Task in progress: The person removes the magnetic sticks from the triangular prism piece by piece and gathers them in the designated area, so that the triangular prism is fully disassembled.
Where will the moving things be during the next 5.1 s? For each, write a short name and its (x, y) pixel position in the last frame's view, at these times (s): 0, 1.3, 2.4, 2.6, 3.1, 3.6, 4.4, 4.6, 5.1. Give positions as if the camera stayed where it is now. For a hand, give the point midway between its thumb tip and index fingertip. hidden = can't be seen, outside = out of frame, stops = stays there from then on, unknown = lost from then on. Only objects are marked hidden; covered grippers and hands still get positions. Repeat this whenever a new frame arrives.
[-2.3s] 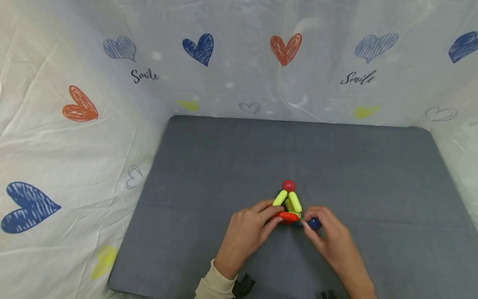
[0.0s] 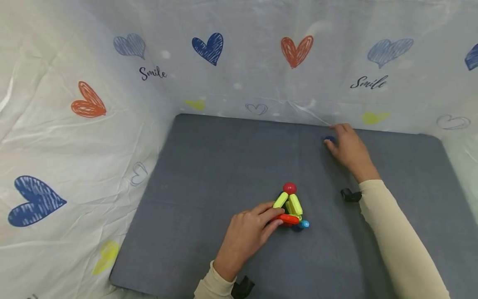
short lime magnetic stick: (296, 204) (296, 202) (312, 191) (317, 180) (307, 156) (302, 143) (302, 139) stops
right hand: (328, 135) (292, 200) (304, 189) (309, 180) (304, 157) (300, 143) (300, 138) stops

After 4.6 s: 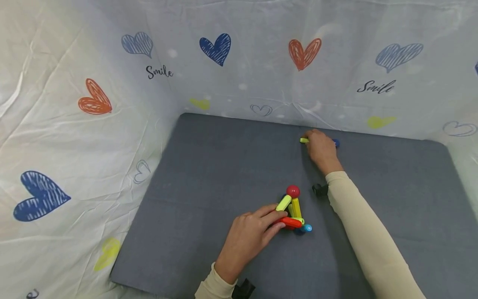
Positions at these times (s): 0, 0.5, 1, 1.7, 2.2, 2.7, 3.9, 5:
short light blue magnetic stick: (307, 228) (307, 228) (307, 228) (309, 228) (318, 231) (315, 232) (323, 198) (309, 153)
right hand: (304, 140) (306, 139) (313, 179) (304, 229) (317, 232) (306, 233) (316, 199) (307, 153)

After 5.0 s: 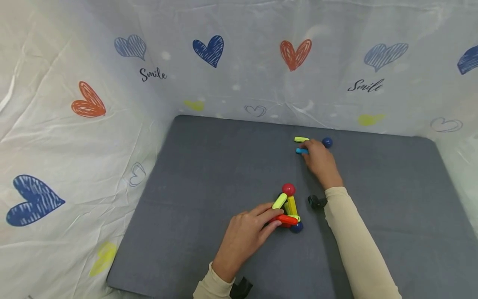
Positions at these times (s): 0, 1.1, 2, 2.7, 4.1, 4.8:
short red magnetic stick: (288, 220) (288, 220) (288, 220) (287, 219) (301, 214) (315, 177)
right hand: (301, 152) (298, 147) (298, 152) (291, 217) (299, 216) (315, 180)

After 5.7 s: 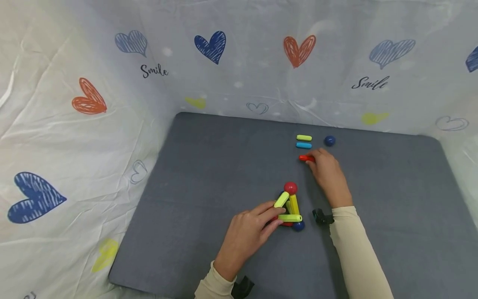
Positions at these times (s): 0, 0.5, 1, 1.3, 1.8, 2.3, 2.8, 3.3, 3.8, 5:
long lime magnetic stick: (290, 218) (290, 218) (290, 218) (290, 218) (290, 218) (290, 218) (290, 217) (291, 228) (288, 235) (324, 233)
right hand: (307, 160) (304, 155) (304, 155) (304, 155) (307, 154) (306, 174) (294, 211) (283, 229) (279, 235) (312, 230)

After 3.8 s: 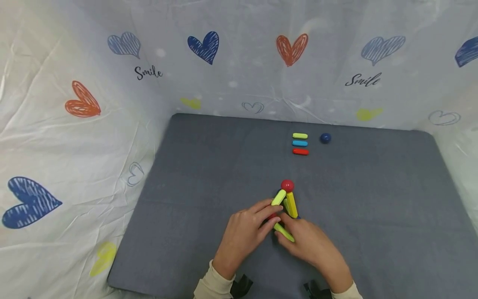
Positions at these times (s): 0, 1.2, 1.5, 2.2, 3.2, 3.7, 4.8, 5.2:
long lime magnetic stick: (285, 233) (320, 230) (342, 217) (355, 168) (345, 142) (344, 141) (348, 141) (348, 141)
right hand: (276, 233) (309, 227) (331, 211) (354, 171) (342, 144) (343, 142) (304, 166) (285, 190)

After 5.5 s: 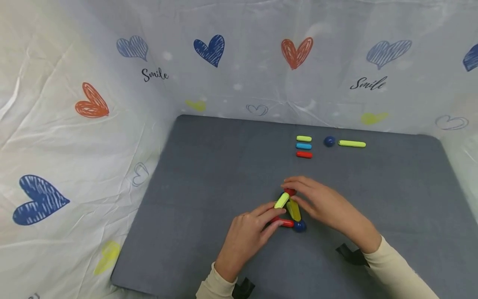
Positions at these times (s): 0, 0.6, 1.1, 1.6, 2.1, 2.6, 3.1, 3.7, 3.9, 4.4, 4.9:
red magnetic ball: (290, 191) (300, 204) (301, 210) (301, 211) (303, 211) (306, 210) (307, 208) (326, 179) (332, 164) (329, 153) (330, 153)
left hand: (283, 220) (275, 210) stops
right hand: (287, 197) (295, 210) (297, 216) (297, 217) (297, 215) (299, 214) (300, 211) (319, 184) (327, 167) (325, 156) (326, 156)

